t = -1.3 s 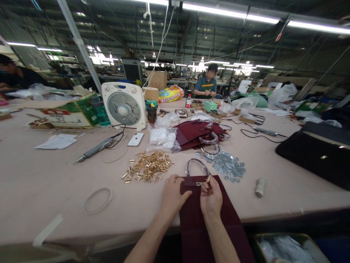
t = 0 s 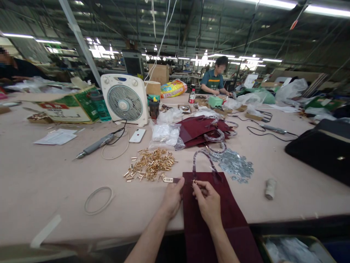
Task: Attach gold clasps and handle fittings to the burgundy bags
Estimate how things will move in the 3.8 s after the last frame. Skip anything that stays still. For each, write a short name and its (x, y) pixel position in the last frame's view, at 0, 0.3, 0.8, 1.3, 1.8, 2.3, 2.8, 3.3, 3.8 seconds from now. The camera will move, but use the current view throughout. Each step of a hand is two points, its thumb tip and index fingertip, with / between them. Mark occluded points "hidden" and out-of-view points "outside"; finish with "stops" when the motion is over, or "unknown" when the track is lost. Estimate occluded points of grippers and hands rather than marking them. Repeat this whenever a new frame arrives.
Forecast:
right hand: (195, 185)/(195, 184) (194, 185)/(195, 184) (191, 182)/(193, 183) (191, 184)/(192, 179) (191, 183)/(189, 180) (192, 185)/(193, 182) (194, 186)/(193, 181) (191, 186)/(191, 181) (189, 185)/(188, 181)

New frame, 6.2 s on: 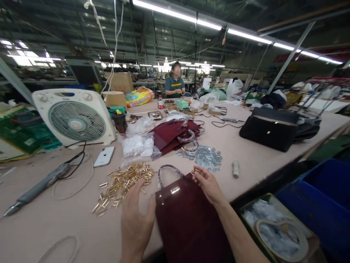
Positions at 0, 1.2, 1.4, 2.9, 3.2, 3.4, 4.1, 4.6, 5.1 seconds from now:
burgundy bag panel with handle and straps: (189, 223) (192, 222) (191, 223) (186, 211) (187, 214) (187, 215) (189, 222) (189, 227) (185, 232)
small gold clasp fitting: (194, 169) (194, 176) (194, 177) (193, 179) (193, 179) (192, 179) (190, 180) (191, 179) (195, 180)
left hand: (154, 194)/(146, 180) (189, 168)/(188, 169) (188, 184)/(180, 179) (190, 180)/(184, 182) unknown
right hand: (196, 172)/(194, 168) (196, 178)/(194, 178) (195, 179)/(194, 179) (195, 180)/(192, 180) unknown

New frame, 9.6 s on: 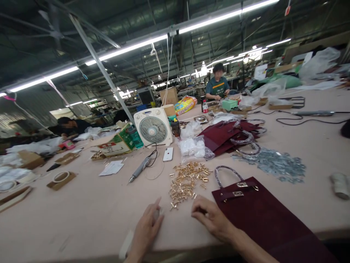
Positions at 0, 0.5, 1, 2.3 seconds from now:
left hand: (162, 216)/(161, 201) (182, 180)/(181, 177) (182, 170)/(182, 170) (219, 190)/(221, 185)
right hand: (194, 215)/(194, 219) (212, 191)/(212, 194) (213, 190)/(213, 192) (223, 182)/(219, 179)

